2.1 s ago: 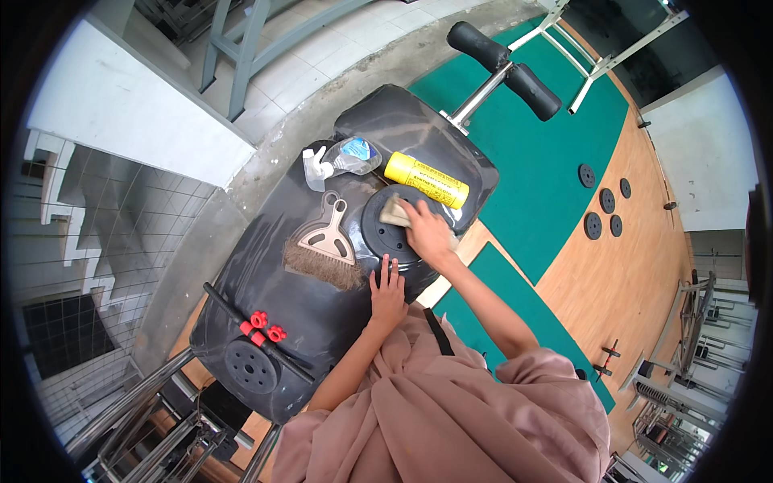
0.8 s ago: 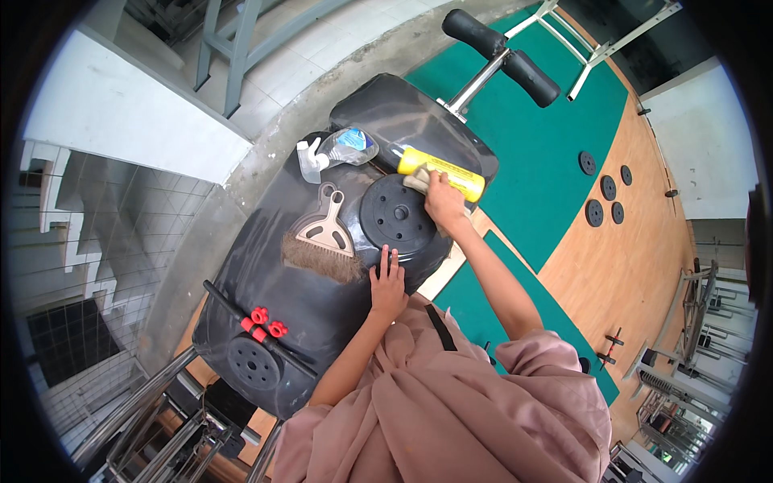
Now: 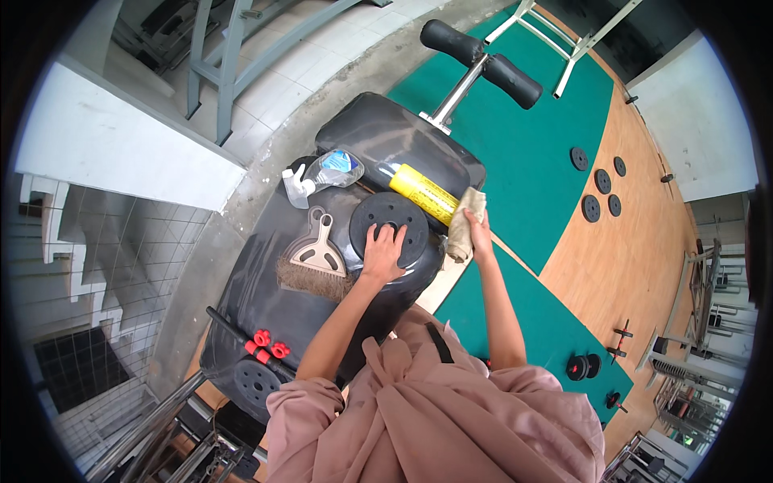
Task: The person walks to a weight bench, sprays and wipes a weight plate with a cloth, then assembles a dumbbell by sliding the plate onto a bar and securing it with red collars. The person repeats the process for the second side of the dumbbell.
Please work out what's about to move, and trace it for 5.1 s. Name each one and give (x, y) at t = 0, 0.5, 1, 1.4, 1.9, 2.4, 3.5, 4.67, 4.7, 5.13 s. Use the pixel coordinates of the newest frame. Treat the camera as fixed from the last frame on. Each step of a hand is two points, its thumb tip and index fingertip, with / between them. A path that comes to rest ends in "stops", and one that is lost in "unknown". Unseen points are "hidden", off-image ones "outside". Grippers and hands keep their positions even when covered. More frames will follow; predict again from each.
black weight plate: (388, 229) (397, 262) (372, 288) (336, 305) (250, 340) (221, 361) (207, 365) (263, 373) (263, 376) (244, 371)
beige cloth: (464, 225) (448, 232) (384, 247) (333, 362) (265, 433) (280, 400) (239, 398) (217, 422) (203, 408) (257, 444)
left hand: (401, 271)/(400, 226) (414, 293)/(393, 251) (394, 323)/(364, 263) (372, 351)/(334, 294) (249, 389)/(254, 347) (204, 402)/(196, 364) (200, 418)/(191, 378) (237, 404)/(242, 373) (236, 406)/(241, 374) (229, 410)/(237, 374)
right hand: (465, 208)/(471, 201) (435, 228)/(437, 207) (411, 259)/(392, 229) (380, 339)/(340, 319) (316, 396)/(262, 401) (322, 378)/(280, 375) (253, 378)/(242, 354) (265, 397)/(222, 396) (254, 385)/(212, 380) (291, 414)/(250, 418)

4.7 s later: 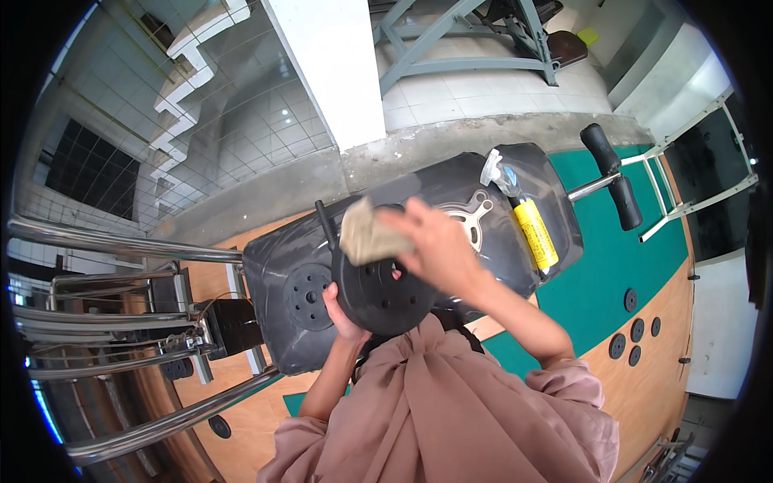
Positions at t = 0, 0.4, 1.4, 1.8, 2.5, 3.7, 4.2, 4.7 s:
black weight plate: (386, 269) (376, 251) (357, 249) (354, 251) (381, 268) (413, 305) (350, 346) (281, 357)
beige cloth: (370, 234) (375, 315) (411, 233) (415, 226) (371, 217) (517, 237) stops
black dumbbell bar with red grip: (331, 248) (331, 248) (331, 248) (331, 248) (331, 248) (331, 248) (331, 248) (347, 261)
left hand: (325, 280)/(356, 255) (317, 278)/(358, 252) (298, 287)/(321, 244) (293, 294)/(322, 250) (329, 296)/(367, 258) (407, 332)/(408, 307) (355, 373)/(351, 348) (299, 374)/(270, 345)
right hand: (402, 262)/(379, 225) (407, 313)/(376, 288) (426, 270)/(414, 234) (426, 254)/(413, 219) (398, 236)/(395, 202) (518, 229)/(530, 222) (458, 241)/(466, 223) (360, 308)/(371, 279)

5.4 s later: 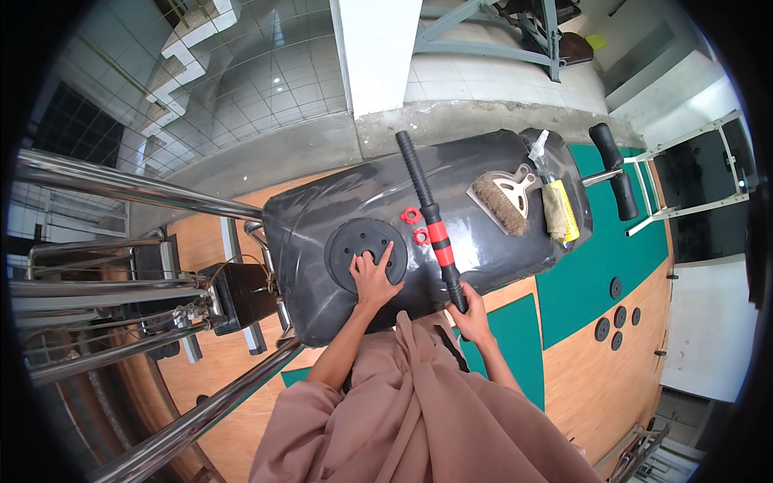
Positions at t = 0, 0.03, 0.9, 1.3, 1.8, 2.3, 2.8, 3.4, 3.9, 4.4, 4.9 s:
black weight plate: (368, 254) (370, 253) (390, 250) (441, 232) (463, 231) (457, 236) (449, 254) (452, 249) (452, 249) (452, 250) (446, 240)
black dumbbell bar with red grip: (438, 238) (438, 242) (486, 291) (508, 301) (509, 307) (468, 269) (465, 277) (465, 277) (463, 275) (464, 277) (469, 265)
red star collar: (411, 215) (411, 215) (411, 215) (411, 215) (411, 215) (411, 215) (411, 215) (401, 196) (415, 207) (416, 207) (411, 198)
left hand: (401, 284)/(390, 242) (402, 284)/(391, 242) (394, 280)/(383, 240) (441, 267)/(434, 221) (451, 258)/(457, 220) (450, 267)/(452, 228) (399, 228)/(396, 216) (394, 194)/(391, 192) (411, 209)/(411, 207) (412, 206)/(411, 207) (409, 193)/(407, 198)
right hand: (448, 304)/(453, 283) (448, 306)/(453, 286) (521, 318)/(521, 305) (528, 333)/(531, 321) (524, 340)/(527, 329) (486, 300)/(493, 297) (481, 305)/(486, 303) (481, 305)/(485, 302) (481, 305)/(486, 301) (480, 306)/(484, 301) (486, 296)/(494, 293)

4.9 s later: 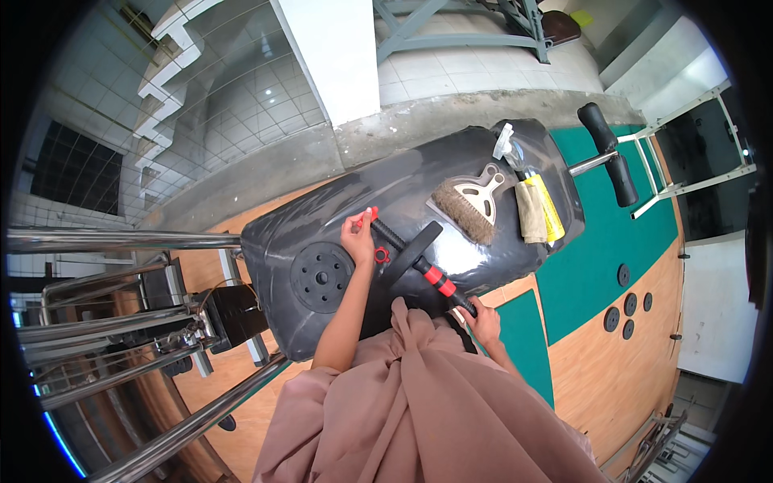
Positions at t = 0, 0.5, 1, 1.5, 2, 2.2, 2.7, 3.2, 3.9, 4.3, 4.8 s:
red star collar: (366, 217) (372, 212) (368, 215) (368, 218) (364, 224) (363, 224) (365, 226) (371, 230) stops
left hand: (366, 211)/(366, 216) (368, 207)/(367, 211) (378, 213)/(371, 208) (376, 209)/(366, 223) (378, 213)/(374, 222) (375, 215)/(367, 228) (370, 216)/(376, 220) (345, 211)/(360, 222) (374, 241)/(378, 232) (408, 261)/(406, 250) (370, 230)/(362, 225)
right hand: (457, 309)/(468, 303) (457, 306)/(461, 305) (456, 307)/(466, 300) (454, 308)/(465, 301) (454, 309)/(464, 302) (455, 309)/(465, 302) (455, 309)/(465, 301) (455, 310)/(464, 303) (458, 306)/(460, 314) (468, 312)/(469, 319) (462, 311)/(459, 319)

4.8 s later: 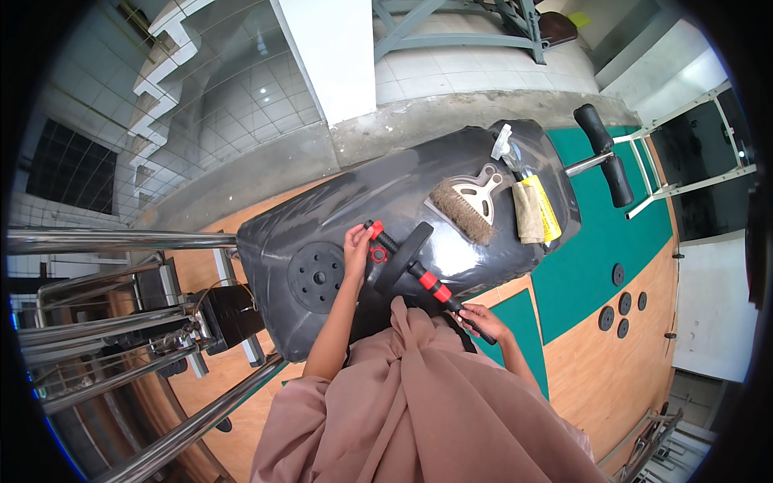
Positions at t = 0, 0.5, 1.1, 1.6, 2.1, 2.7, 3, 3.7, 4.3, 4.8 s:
red star collar: (374, 229) (382, 229) (382, 237) (377, 232) (376, 231) (385, 231) (387, 235) (391, 236) (391, 243) (395, 253)
left hand: (369, 229)/(360, 225) (372, 215)/(374, 218) (383, 245)/(374, 244) (407, 272)/(392, 248) (395, 259)/(377, 243) (364, 247)/(353, 238) (382, 250)/(381, 232) (380, 249)/(385, 236) (371, 264)/(378, 258) (369, 273)/(376, 270)
right hand: (460, 311)/(456, 319) (463, 311)/(458, 318) (463, 315)/(458, 323) (452, 318)/(451, 320) stops

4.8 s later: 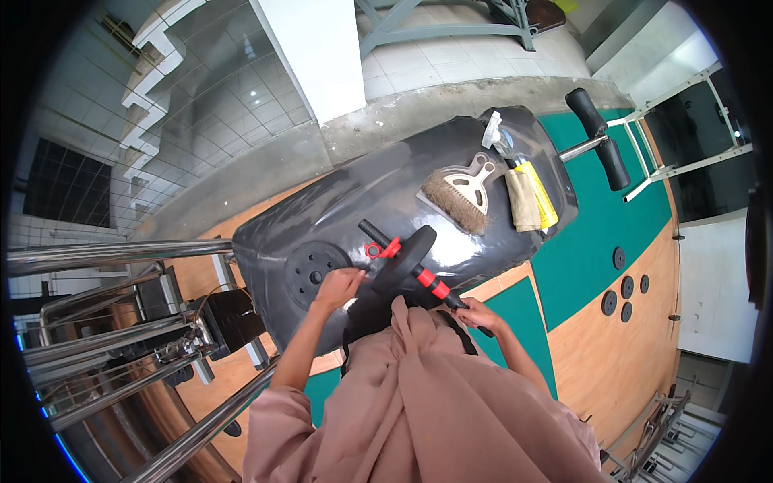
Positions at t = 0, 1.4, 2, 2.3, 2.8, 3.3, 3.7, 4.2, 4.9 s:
black weight plate: (405, 260) (406, 260) (403, 264) (398, 278) (395, 278) (386, 284) (386, 286) (369, 307) (364, 317)
black dumbbell bar with red grip: (430, 281) (430, 281) (434, 274) (431, 282) (431, 279) (423, 284) (422, 285) (408, 295) (402, 298)
red star collar: (390, 249) (392, 254) (390, 261) (384, 277) (382, 277) (371, 284) (372, 286) (354, 311) hidden
left hand: (365, 271)/(372, 267) (391, 268)/(397, 247) (386, 273)/(391, 256) (382, 291)/(383, 272) (384, 285)/(385, 283) (374, 292)/(377, 290) (372, 296)/(378, 291) (365, 326)/(357, 312) (348, 317)/(357, 332)
right hand: (454, 315)/(455, 316) (454, 313)/(457, 311) (466, 289)/(469, 284) (468, 290)/(466, 282) (471, 285)/(471, 282) (464, 289)/(466, 282) (463, 290)/(465, 285) (452, 284)/(450, 273) (447, 270)/(442, 265)

